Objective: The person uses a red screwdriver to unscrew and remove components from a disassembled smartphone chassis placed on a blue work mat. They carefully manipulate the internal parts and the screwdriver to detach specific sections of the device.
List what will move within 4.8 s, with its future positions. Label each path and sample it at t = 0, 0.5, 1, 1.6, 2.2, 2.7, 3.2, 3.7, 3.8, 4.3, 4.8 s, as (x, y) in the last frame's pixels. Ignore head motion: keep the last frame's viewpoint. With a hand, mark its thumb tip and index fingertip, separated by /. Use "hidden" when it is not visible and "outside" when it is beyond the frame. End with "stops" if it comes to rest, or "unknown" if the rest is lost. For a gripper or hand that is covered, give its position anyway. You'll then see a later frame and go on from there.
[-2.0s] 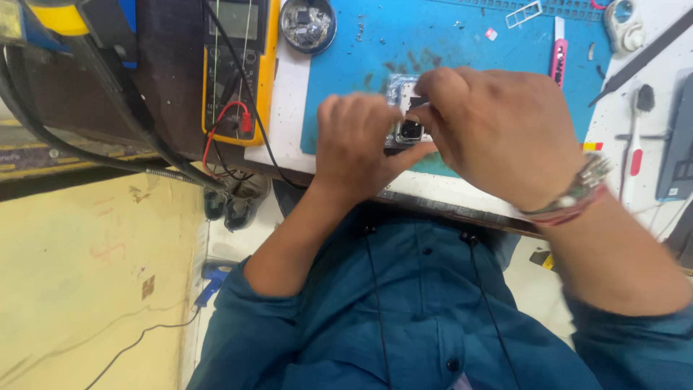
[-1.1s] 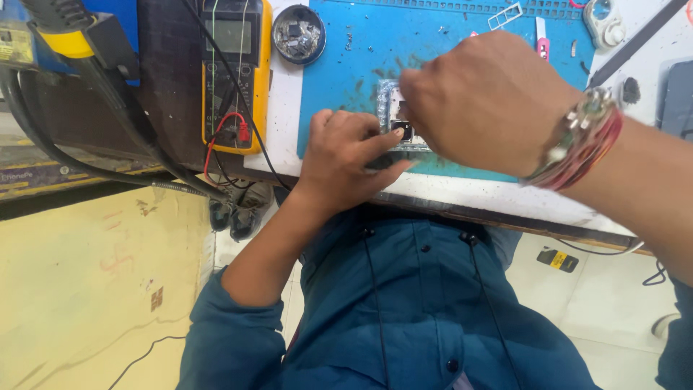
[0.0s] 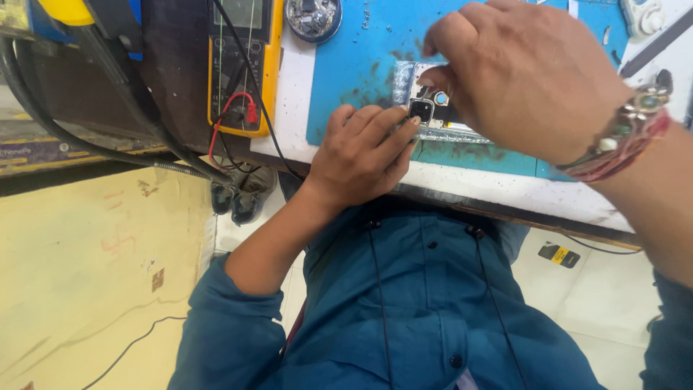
red precision screwdriver: hidden hidden (495, 51) (491, 51) (488, 50) (463, 76) (444, 92) (441, 92) (448, 84) (477, 59) (468, 63)
left hand: (407, 147)/(415, 120) (407, 141)/(413, 116) (407, 141)/(414, 117) (405, 141)/(414, 117) (406, 142)/(411, 115) (405, 142)/(408, 112) (405, 139)/(406, 112) (406, 141)/(412, 104) stops
right hand: (435, 80)/(451, 50) (433, 85)/(425, 55) (447, 65)/(443, 34) (433, 64)/(438, 23) (494, 46)/(532, 12) (446, 94)/(451, 58) (426, 111)/(438, 93) (427, 112)/(438, 92) (431, 105)/(444, 82) (486, 42)/(508, 26) (461, 66)/(496, 34)

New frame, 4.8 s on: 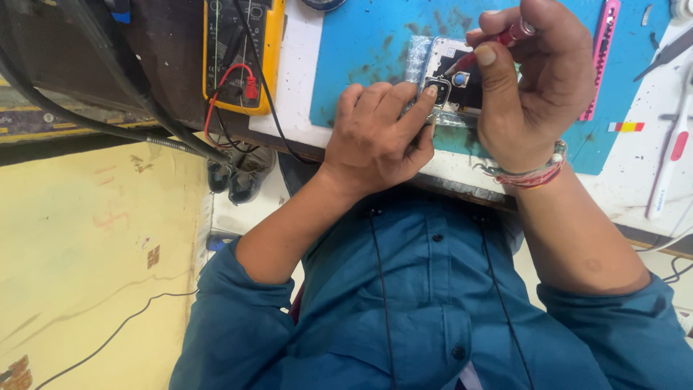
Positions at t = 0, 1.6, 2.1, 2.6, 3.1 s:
red precision screwdriver: (493, 46) hidden hidden hidden (518, 35)
left hand: (426, 128)/(431, 89) (428, 127)/(437, 92) (434, 131)/(438, 94) (426, 87)/(417, 52) (437, 74)/(430, 53)
right hand: (485, 48)/(528, 12) (470, 65)/(481, 62) unknown

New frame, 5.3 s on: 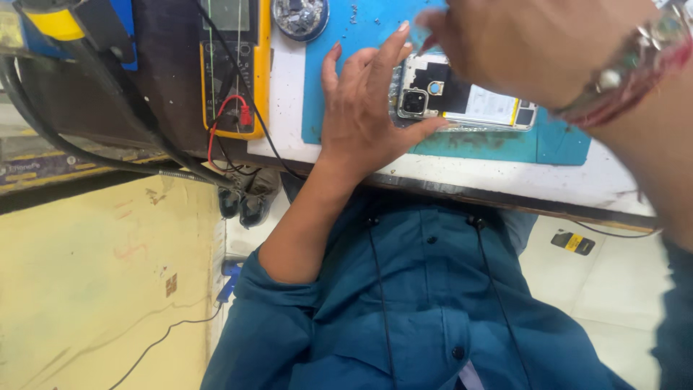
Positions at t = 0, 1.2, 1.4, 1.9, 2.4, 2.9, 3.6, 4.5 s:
red precision screwdriver: hidden hidden hidden hidden (398, 5) (424, 21) (401, 19) (440, 40)
left hand: (442, 128)/(398, 26) (443, 135)/(396, 33) (442, 135)/(397, 36) (448, 133)/(397, 37) (383, 81)/(358, 43) (375, 67)/(370, 54) (360, 81)/(341, 32) (391, 78)/(384, 66)
right hand: (435, 44)/(442, 19) (418, 45)/(437, 9) (425, 51)/(433, 12) unknown

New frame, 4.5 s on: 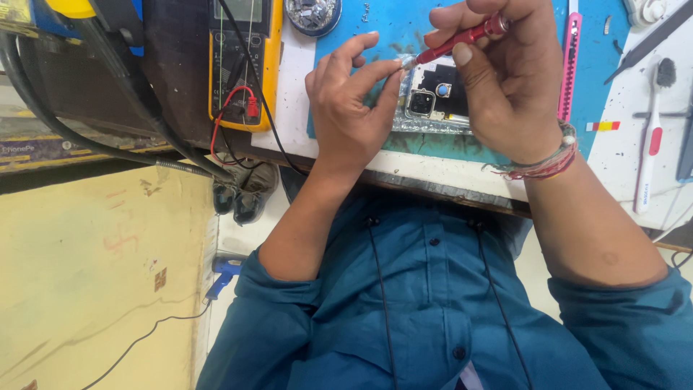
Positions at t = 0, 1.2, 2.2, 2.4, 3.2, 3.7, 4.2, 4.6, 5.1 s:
red precision screwdriver: (457, 41) (421, 85) hidden hidden (454, 16) (445, 33) (485, 60) (486, 65) (474, 85)
left hand: (403, 77)/(396, 65) (435, 123)/(412, 29) (429, 120)/(418, 37) (427, 123)/(418, 38) (352, 90)/(326, 52) (389, 83)/(354, 35) (412, 93)/(411, 77) (416, 93)/(413, 79) (452, 135)/(427, 38)
right hand: (459, 44)/(478, 21) (418, 92)/(406, 64) (439, 103)/(437, 89) (442, 101)/(447, 91) (445, 22)/(455, 17) (437, 36)/(461, 7) (487, 58)/(518, 12) (483, 63)/(518, 17) (480, 87)/(499, 47)

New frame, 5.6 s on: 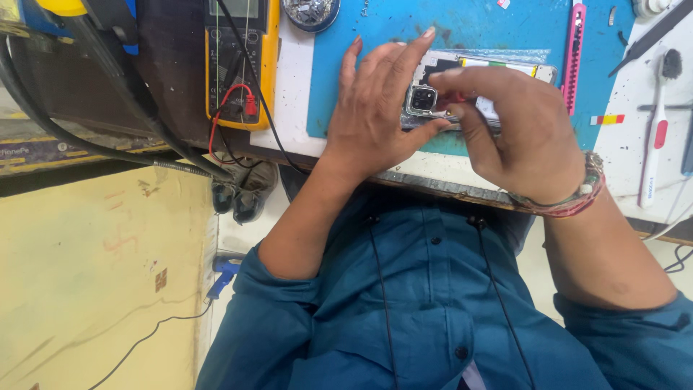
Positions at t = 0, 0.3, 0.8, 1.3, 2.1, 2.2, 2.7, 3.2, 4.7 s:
red precision screwdriver: (453, 99) (451, 98) (447, 97) (454, 104) (500, 76) (500, 78) (487, 78) (476, 90) (492, 88)
left hand: (448, 125)/(426, 34) (443, 127)/(423, 36) (447, 126)/(426, 38) (446, 125)/(427, 37) (438, 112)/(435, 101) (438, 111)/(434, 100) (429, 105)/(426, 96) (447, 127)/(434, 45) (432, 108)/(431, 97)
right hand: (452, 104)/(447, 79) (449, 113)/(470, 94) (453, 112)/(438, 84) (446, 109)/(463, 72) (509, 80)/(560, 43) (506, 84)/(557, 46) (497, 83)/(544, 47) (483, 93)/(513, 60) (493, 94)/(545, 68)

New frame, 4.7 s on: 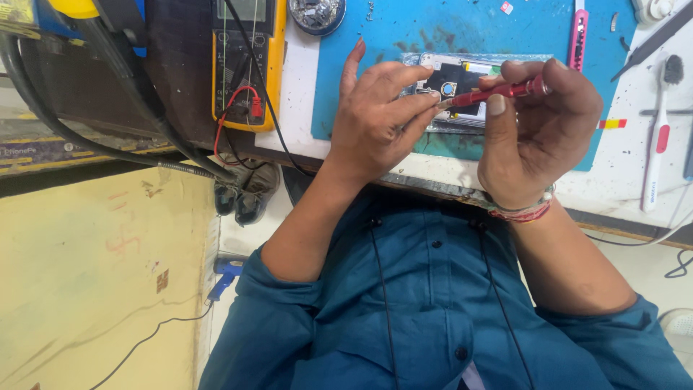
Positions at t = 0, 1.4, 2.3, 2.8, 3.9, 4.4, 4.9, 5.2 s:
red precision screwdriver: (496, 93) (450, 47) hidden hidden (446, 7) (430, 9) (483, 42) (478, 60)
left hand: (436, 111)/(435, 101) (452, 125)/(415, 26) (451, 127)/(415, 31) (448, 128)/(414, 32) (375, 82)/(350, 47) (383, 71)/(352, 40) (411, 82)/(406, 67) (417, 86)/(413, 74)
right hand: (497, 98)/(550, 74) (455, 51)/(455, 32) (441, 62)/(468, 42) (443, 70)/(461, 47) (452, 5)/(456, 7) (428, 3)/outside (478, 42)/(515, 8) (470, 63)/(500, 21)

